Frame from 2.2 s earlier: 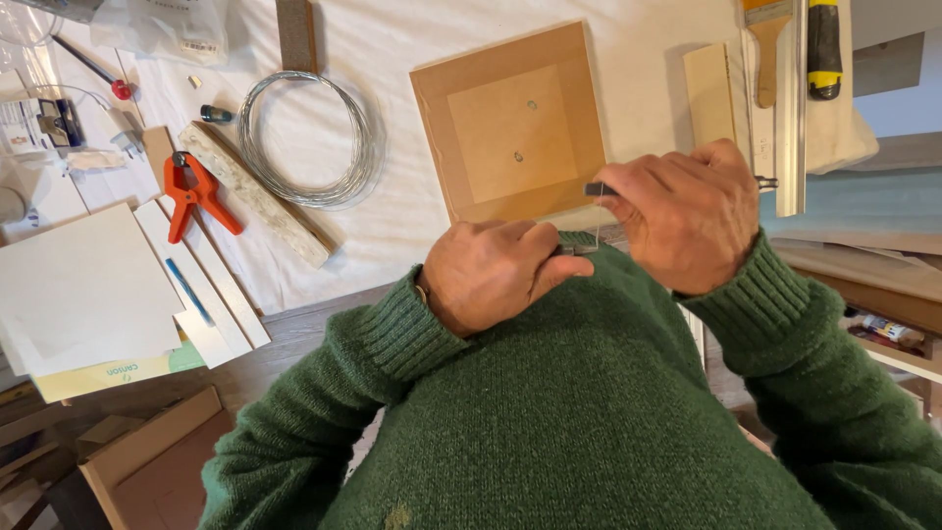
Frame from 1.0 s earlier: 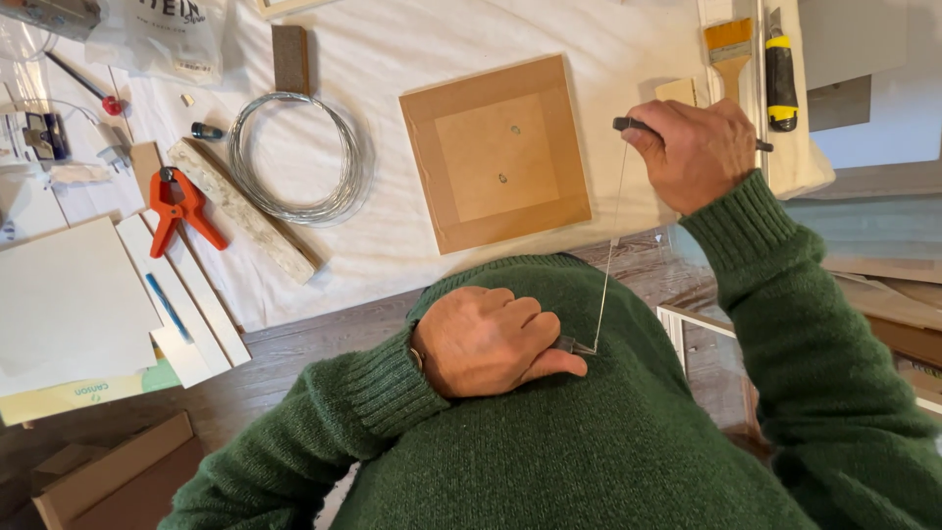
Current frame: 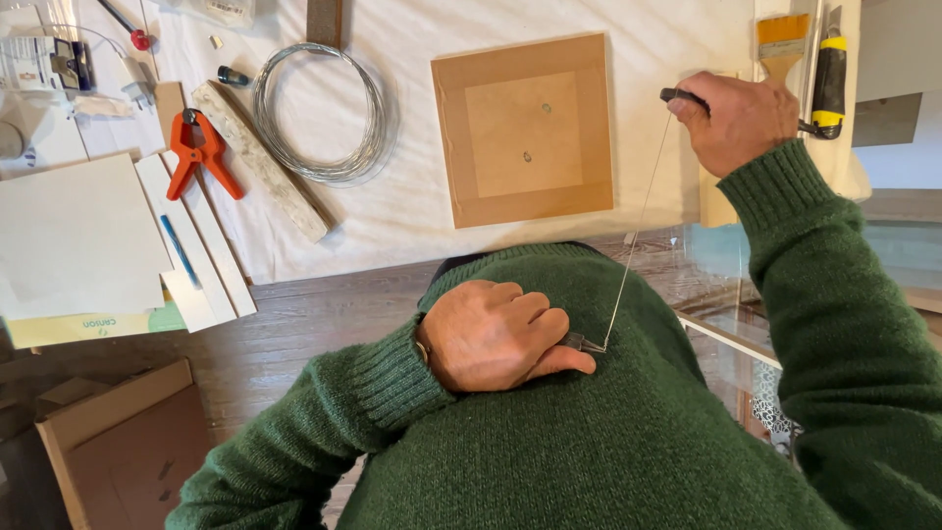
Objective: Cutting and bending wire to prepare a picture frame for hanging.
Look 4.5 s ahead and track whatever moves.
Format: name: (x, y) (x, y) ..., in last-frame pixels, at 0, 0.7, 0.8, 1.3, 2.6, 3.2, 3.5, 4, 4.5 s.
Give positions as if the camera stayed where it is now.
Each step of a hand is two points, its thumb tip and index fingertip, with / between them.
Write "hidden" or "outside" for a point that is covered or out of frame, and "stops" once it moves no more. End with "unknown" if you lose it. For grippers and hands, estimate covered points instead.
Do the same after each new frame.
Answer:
large black and red combination pliers: (683, 97) (649, 100) (641, 107) (741, 107) (724, 123) stops
small red-handled pliers: (577, 342) (559, 329) (560, 328) (567, 356) (555, 304) (411, 261) (410, 244) (460, 256) (401, 242)
cut length of thin wire: (636, 236) (606, 236) (606, 234) (621, 263) (587, 289) (556, 165) (544, 133) (582, 152) (608, 176)
left hand: (586, 372)/(529, 341) (573, 359)/(518, 336) (569, 355)/(517, 333) (577, 382)/(517, 355) (572, 333)/(520, 312) (406, 267)/(418, 290) (429, 245)/(435, 257) (460, 253)/(483, 230) (392, 244)/(389, 242)
right hand: (671, 101)/(686, 102) (642, 103)/(646, 105) (634, 108)/(637, 114) (718, 103)/(727, 106) (592, 253)/(586, 255) (700, 163)/(702, 157) (702, 166)/(701, 163) (693, 196)/(693, 198) (681, 211)/(680, 213)

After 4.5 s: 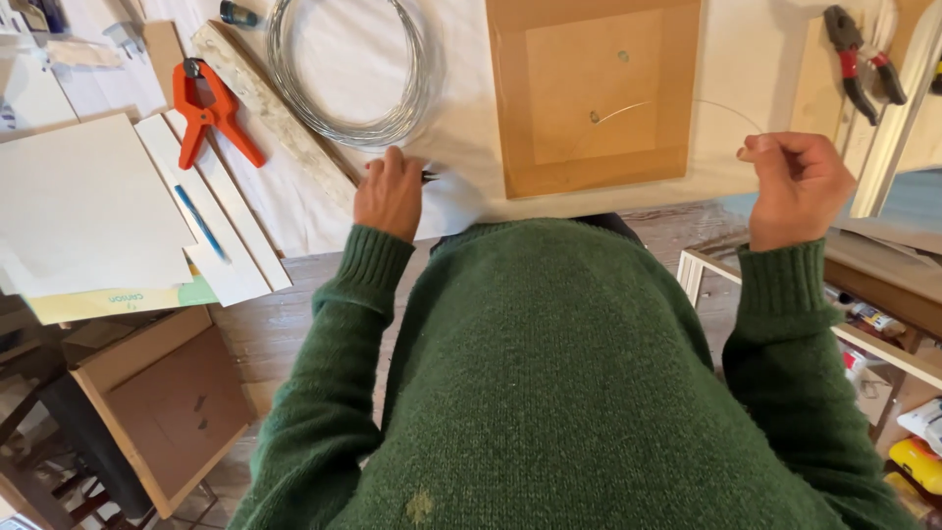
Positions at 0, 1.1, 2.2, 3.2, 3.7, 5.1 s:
small red-handled pliers: (427, 175) (386, 160) stops
cut length of thin wire: (677, 99) (649, 171) (610, 188) (510, 153) (514, 158) (611, 143)
left hand: (416, 177)/(412, 174) (546, 109)/(544, 70) (591, 188)/(596, 182) (464, 159)/(468, 155) (469, 164)/(473, 169) (516, 152)/(505, 162)
right hand: (762, 145)/(760, 147) (793, 136)/(790, 127) (629, 195)/(634, 149) (554, 148)/(557, 153) (555, 148)/(562, 154) (722, 137)/(725, 138)

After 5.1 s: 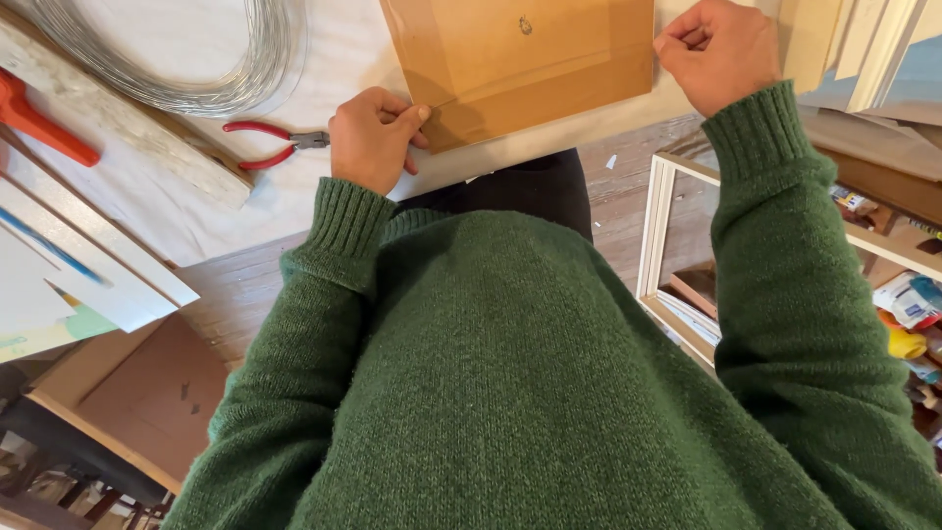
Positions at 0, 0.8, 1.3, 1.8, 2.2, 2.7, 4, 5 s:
small red-handled pliers: (280, 143) (280, 143) (280, 143) (280, 143) (280, 143) hidden (629, 187) (791, 191)
cut length of thin wire: (537, 75) (541, 71) (530, 78) (275, 169) (224, 292) (282, 239) (352, 268) (560, 271)
left hand: (424, 109)/(413, 121) (425, 107)/(416, 120) (411, 106)/(410, 113) (252, 190)/(302, 188) (174, 266)/(205, 268) (186, 212)/(212, 202) (562, 300)/(585, 308) (781, 272)/(831, 299)
right hand: (669, 44)/(673, 44) (669, 43)/(675, 42) (660, 44)/(658, 49) (287, 131)/(296, 123) (305, 96)/(315, 85) (345, 163)/(336, 140) (596, 225)/(580, 190) (754, 222)/(763, 179)

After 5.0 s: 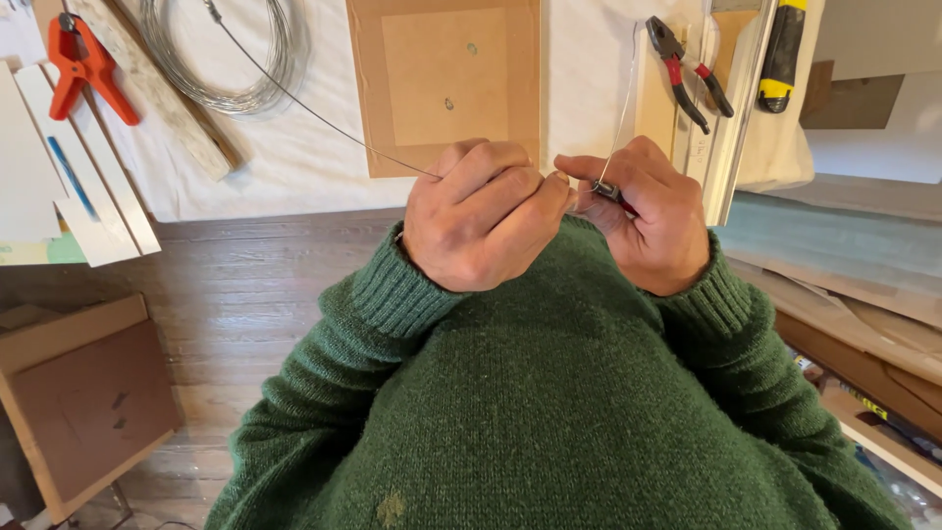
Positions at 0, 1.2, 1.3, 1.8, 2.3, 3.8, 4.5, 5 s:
small red-handled pliers: (608, 193) (574, 190) (571, 188) (556, 181) (552, 180) (532, 187) (572, 170) (583, 153)
cut length of thin wire: (419, 171) (381, 164) (375, 164) (357, 154) (353, 150) (497, 121) (466, 131) (487, 141)
left hand: (550, 185)/(557, 181) (508, 184)/(507, 182) (501, 180)/(499, 177) (480, 173)/(479, 163) (479, 173)/(472, 163) (472, 167)/(483, 142) (486, 193)/(477, 176) (472, 158)/(465, 156)
right hand: (571, 195)/(571, 159) (538, 190)/(531, 154) (535, 186)/(527, 150) (512, 181)/(507, 144) (510, 181)/(502, 142) (511, 190)/(520, 176) (536, 162)/(534, 154) (545, 151)/(536, 156)

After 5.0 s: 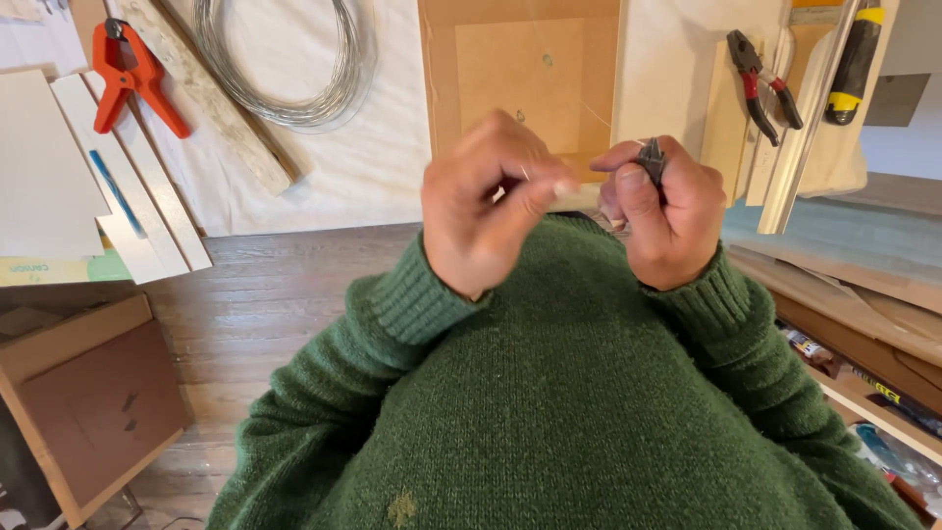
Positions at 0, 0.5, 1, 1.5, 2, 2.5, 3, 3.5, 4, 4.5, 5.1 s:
small red-handled pliers: (652, 162) (638, 164) (662, 143) (640, 171) (636, 162) (635, 164) (643, 178) (650, 165) (614, 146) (599, 140) (611, 150)
cut length of thin wire: (567, 155) (547, 120) (636, 173) (519, 78) (498, 104) (520, 84) (529, 83) (660, 79) (492, 87) (474, 78) (468, 83)
left hand: (562, 176)/(554, 174) (605, 287)/(600, 277) (581, 163)/(602, 118) (609, 158)/(607, 143) (601, 159)/(605, 135) (589, 168)/(605, 136) (618, 174)/(622, 151) (595, 168)/(625, 120) (573, 164)/(596, 91) (570, 128)/(565, 121) (551, 157)/(571, 121)
right hand: (623, 163)/(605, 166) (622, 161)/(598, 166) (647, 151)/(618, 158) (618, 183)/(601, 183) (605, 174)/(595, 166) (620, 172)/(600, 183) (629, 184)/(613, 164) (642, 180)/(601, 197) (638, 136)/(596, 195) (610, 141)/(624, 153) (637, 136)/(605, 196)

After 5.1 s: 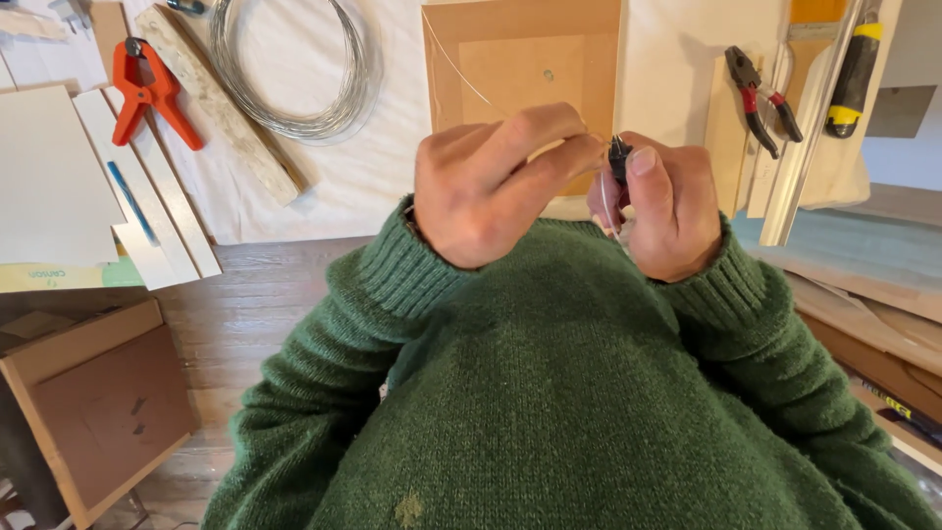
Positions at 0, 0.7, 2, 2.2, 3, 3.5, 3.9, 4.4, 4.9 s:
small red-handled pliers: (618, 162) (618, 166) (624, 200) (624, 202) (633, 188) (628, 206) (631, 212) (632, 199) (635, 193)
cut length of thin wire: (483, 97) (500, 117) (492, 149) (502, 147) (523, 129) (482, 148) (494, 152) (503, 152) (478, 132)
left hand: (561, 168)/(582, 133) (604, 157)/(590, 106) (564, 206)/(586, 179) (594, 199)/(598, 178) (590, 183)/(606, 157) (580, 206)/(588, 179) (608, 208)/(604, 196) (590, 187)/(609, 149) (588, 203)/(599, 177)
right hand: (644, 148)/(611, 207) (655, 153)/(603, 211) (643, 191)/(626, 233) (641, 200)/(621, 229) (656, 184)/(644, 217) (643, 199)/(629, 240) (643, 205)/(627, 223) (670, 185)/(616, 238) (642, 193)/(639, 228)

